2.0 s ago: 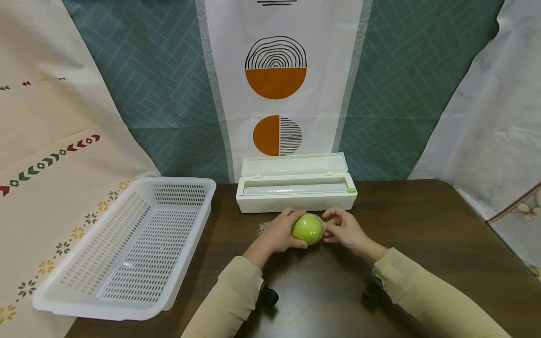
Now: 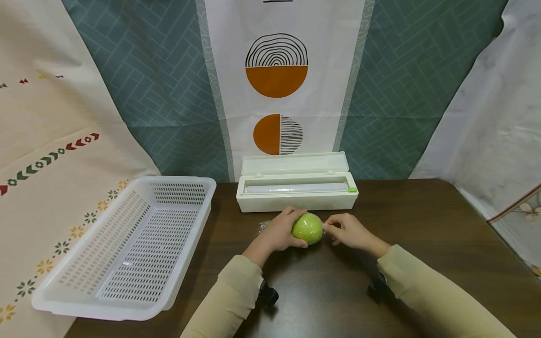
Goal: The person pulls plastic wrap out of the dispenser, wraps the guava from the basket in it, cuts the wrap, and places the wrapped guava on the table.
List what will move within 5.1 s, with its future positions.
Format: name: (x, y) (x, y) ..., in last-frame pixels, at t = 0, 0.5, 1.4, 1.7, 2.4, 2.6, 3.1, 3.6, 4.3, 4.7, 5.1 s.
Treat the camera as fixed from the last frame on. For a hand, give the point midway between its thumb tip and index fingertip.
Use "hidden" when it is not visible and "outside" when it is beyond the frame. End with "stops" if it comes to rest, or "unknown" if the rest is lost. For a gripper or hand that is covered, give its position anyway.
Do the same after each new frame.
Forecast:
left hand: (305, 228) (306, 228) (306, 227) (302, 227) (284, 229) (280, 230) (279, 228) (283, 224) (281, 222) (277, 220) (274, 222)
right hand: (322, 231) (321, 226) (314, 218) (308, 224) (303, 228) (304, 227) (305, 227) (305, 223) stops

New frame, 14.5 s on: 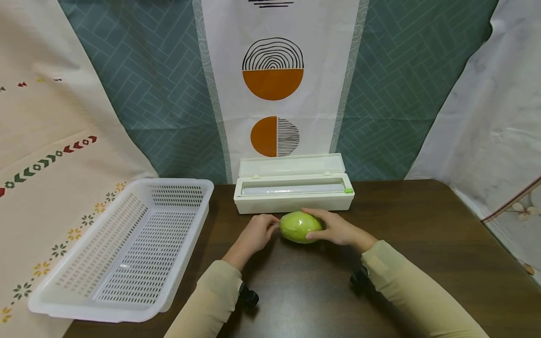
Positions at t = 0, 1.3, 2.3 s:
left hand: (276, 226) (275, 237) (291, 232)
right hand: (301, 223) (302, 221) (316, 224)

